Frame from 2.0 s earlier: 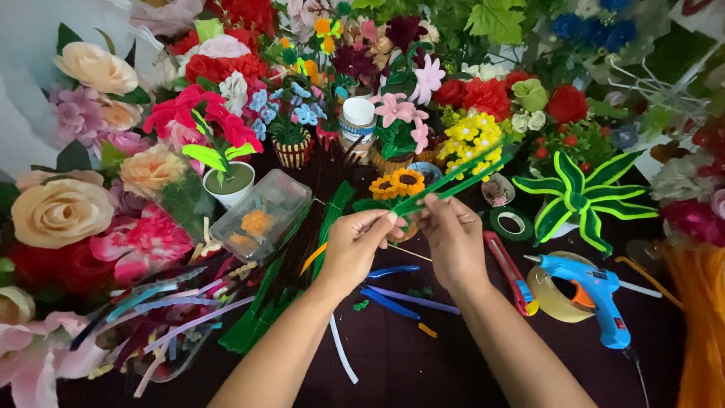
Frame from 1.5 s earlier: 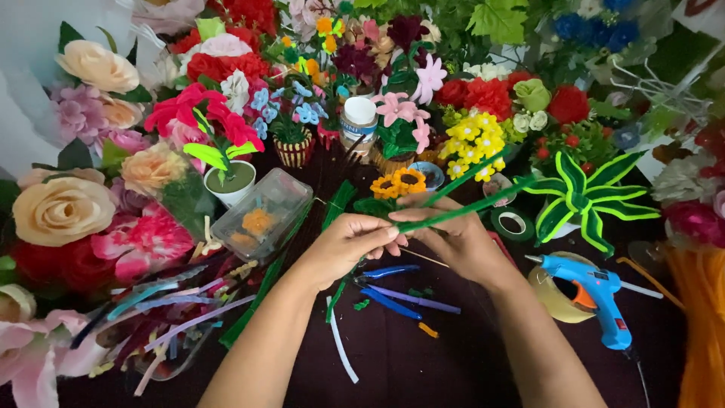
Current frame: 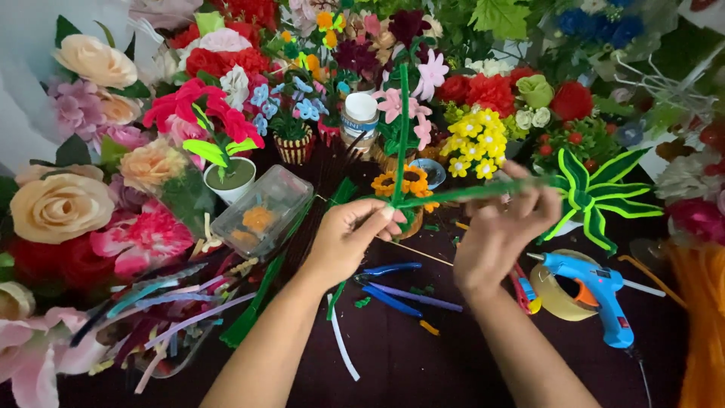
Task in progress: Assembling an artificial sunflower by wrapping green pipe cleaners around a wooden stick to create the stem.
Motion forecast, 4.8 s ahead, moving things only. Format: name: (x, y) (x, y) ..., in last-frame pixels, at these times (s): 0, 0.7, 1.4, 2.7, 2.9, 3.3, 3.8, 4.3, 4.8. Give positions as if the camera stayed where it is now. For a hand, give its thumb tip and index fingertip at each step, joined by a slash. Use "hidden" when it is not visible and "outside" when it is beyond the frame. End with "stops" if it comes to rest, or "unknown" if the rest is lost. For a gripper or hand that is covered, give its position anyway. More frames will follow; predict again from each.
green pipe cleaner bunch: (404, 202) (411, 242) (405, 210) (385, 217) (388, 216) (389, 211) (389, 217) (383, 213) (404, 192)
left hand: (389, 213)/(401, 221) (401, 247)/(407, 258) (396, 226)/(406, 231) (384, 207)/(382, 204) (384, 205)/(382, 197) (389, 216)/(387, 200) (394, 216)/(387, 202) (386, 210)/(387, 194) (388, 206)/(376, 198)
right hand: (487, 200)/(538, 180) (414, 232)/(403, 233) (414, 208)/(410, 212) (387, 219)/(385, 217) (386, 217)/(385, 209) (391, 211)/(390, 204) (388, 214)/(390, 206) (391, 218)/(386, 202) (420, 202)/(415, 191)

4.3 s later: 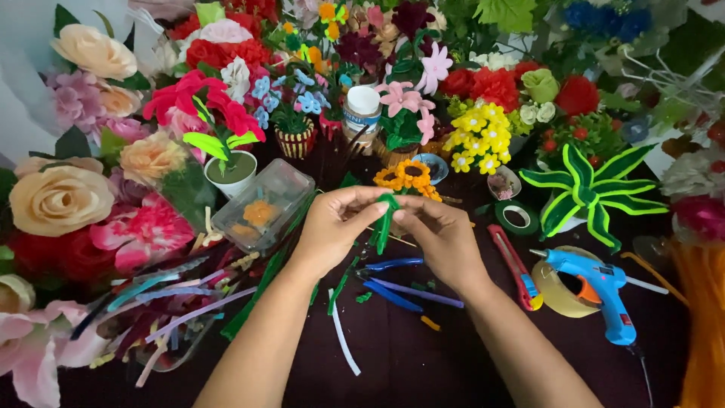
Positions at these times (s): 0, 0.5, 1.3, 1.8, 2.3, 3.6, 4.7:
green pipe cleaner bunch: (386, 210) (408, 188) (382, 203) (324, 180) (333, 164) (376, 198) (378, 214)
thin wooden stick: (408, 244) (408, 244) (408, 244) (408, 244) (397, 241) (391, 201) (389, 216)
left hand: (390, 206)/(391, 190) (392, 202)/(380, 195) (401, 207)/(402, 199) (338, 181)/(339, 183) (331, 168)/(334, 163) (384, 196)/(384, 189) (391, 212)/(394, 213)
right hand: (394, 215)/(390, 198) (424, 198)/(420, 187) (398, 210)/(396, 202) (452, 210)/(452, 202) (424, 245)/(421, 255) (401, 211)/(392, 203) (383, 246)/(385, 243)

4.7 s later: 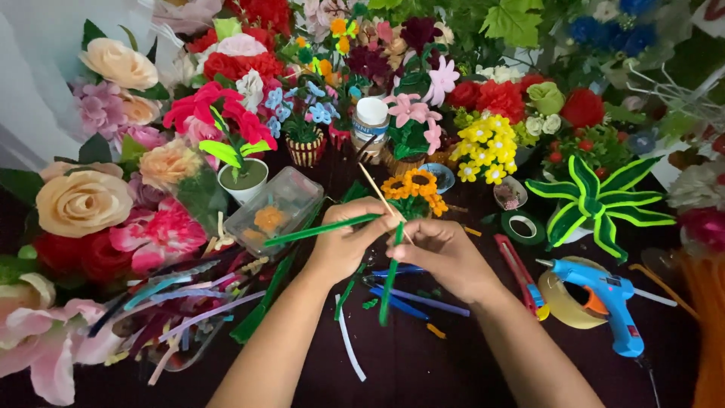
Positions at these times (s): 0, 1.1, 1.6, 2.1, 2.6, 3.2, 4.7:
green pipe cleaner bunch: (385, 221) (386, 237) (387, 232) (391, 227) (382, 210) (384, 209) (375, 206)
thin wooden stick: (397, 220) (399, 254) (404, 236) (411, 232) (399, 212) (397, 209) (391, 205)
left hand: (398, 219)/(401, 220) (397, 238)/(399, 243) (404, 227)/(407, 228) (410, 223)/(414, 221) (393, 202)/(393, 203) (383, 201)/(387, 208) (371, 197)/(377, 193)
right hand: (389, 252)/(392, 249) (402, 263)/(376, 278) (408, 246)/(405, 242) (413, 228)/(409, 220) (412, 224)/(405, 230) (407, 243)/(400, 221) (392, 233)/(381, 228)

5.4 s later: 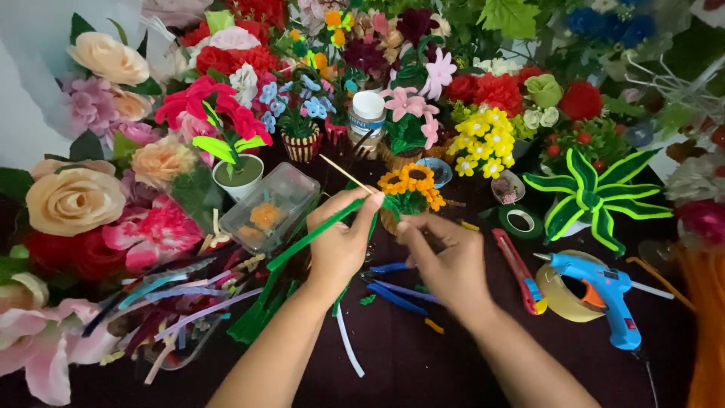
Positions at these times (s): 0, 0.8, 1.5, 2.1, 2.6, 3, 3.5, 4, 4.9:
green pipe cleaner bunch: (379, 203) (380, 212) (370, 205) (365, 200) (376, 210) (367, 201) (370, 203) (372, 204) (366, 202)
thin wooden stick: (391, 205) (399, 220) (391, 210) (371, 195) (393, 217) (377, 201) (387, 208) (383, 205) (368, 199)
left hand: (380, 196)/(382, 194) (391, 207)/(391, 202) (373, 194)/(376, 187) (355, 186)/(361, 182) (385, 200)/(388, 193) (363, 191)/(367, 187) (368, 194)/(369, 183) (372, 197)/(373, 190) (390, 203)/(389, 205)
right hand: (403, 226)/(397, 223) (418, 205)/(411, 203) (398, 224)/(394, 214) (387, 237)/(382, 230) (411, 217)/(405, 216) (390, 236)/(389, 228) (393, 222)/(388, 217) (405, 217)/(395, 218) (400, 223)/(393, 225)

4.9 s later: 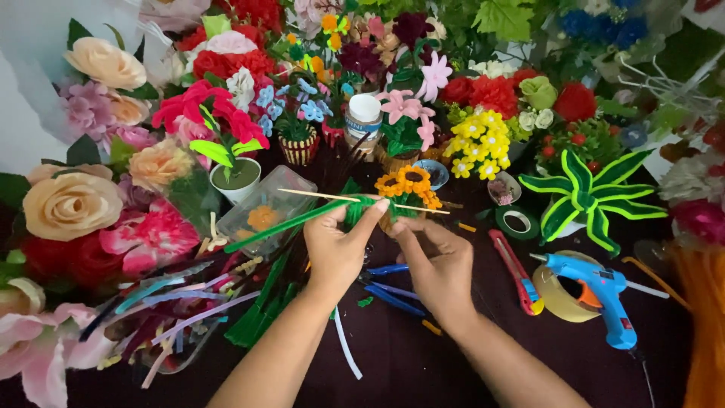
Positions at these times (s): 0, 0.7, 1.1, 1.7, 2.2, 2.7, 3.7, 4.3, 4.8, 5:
thin wooden stick: (365, 201) (377, 210) (363, 200) (371, 207) (366, 201) (375, 212) (373, 204) (371, 205) (370, 204) (365, 197)
left hand: (387, 205)/(386, 207) (393, 215)/(381, 238) (378, 199)/(375, 224) (386, 214)/(384, 225) (382, 204)/(379, 222) (387, 217)/(384, 226) (386, 207)/(378, 227) (382, 213)/(374, 234) (378, 213)/(371, 234) (374, 205)/(364, 229)
right hand: (397, 224)/(389, 226) (412, 217)/(411, 217) (391, 226)/(383, 223) (410, 220)/(411, 214) (392, 227)/(389, 222) (406, 232)/(401, 231) (405, 231)/(402, 231) (395, 227)/(393, 225) (394, 229)/(389, 226) (392, 224)/(389, 210)

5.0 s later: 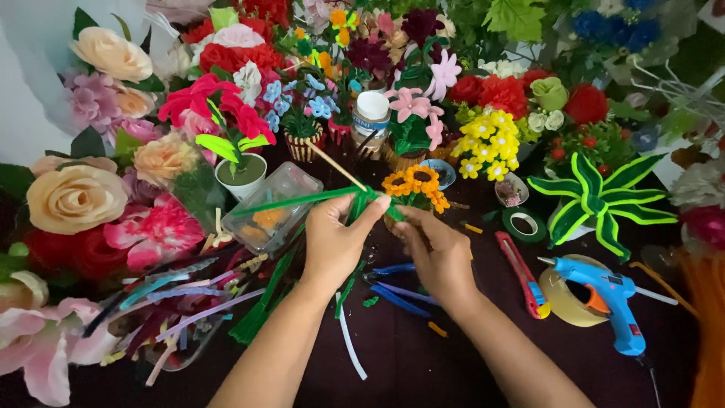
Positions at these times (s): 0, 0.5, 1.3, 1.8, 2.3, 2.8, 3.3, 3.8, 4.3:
green pipe cleaner bunch: (364, 198) (352, 196) (263, 171) (376, 197) (390, 214) (391, 220) (385, 217) (367, 184) (370, 187)
thin wooden stick: (374, 196) (358, 193) (441, 164) (388, 183) (392, 187) (390, 188) (391, 187) (368, 192) (374, 191)
left hand: (383, 204)/(372, 229) (372, 192)/(372, 209) (298, 156)/(300, 167) (371, 203)/(379, 175) (388, 213)/(388, 203) (393, 223)/(397, 210) (396, 225)/(399, 216) (362, 188)/(369, 181) (363, 184)/(371, 188)
right hand: (400, 225)/(398, 210) (400, 228)/(396, 203) (447, 198)/(441, 193) (373, 244)/(388, 226) (419, 218)/(416, 214) (430, 212)/(425, 205) (431, 210)/(429, 203) (403, 227)/(390, 205) (413, 220)/(395, 197)

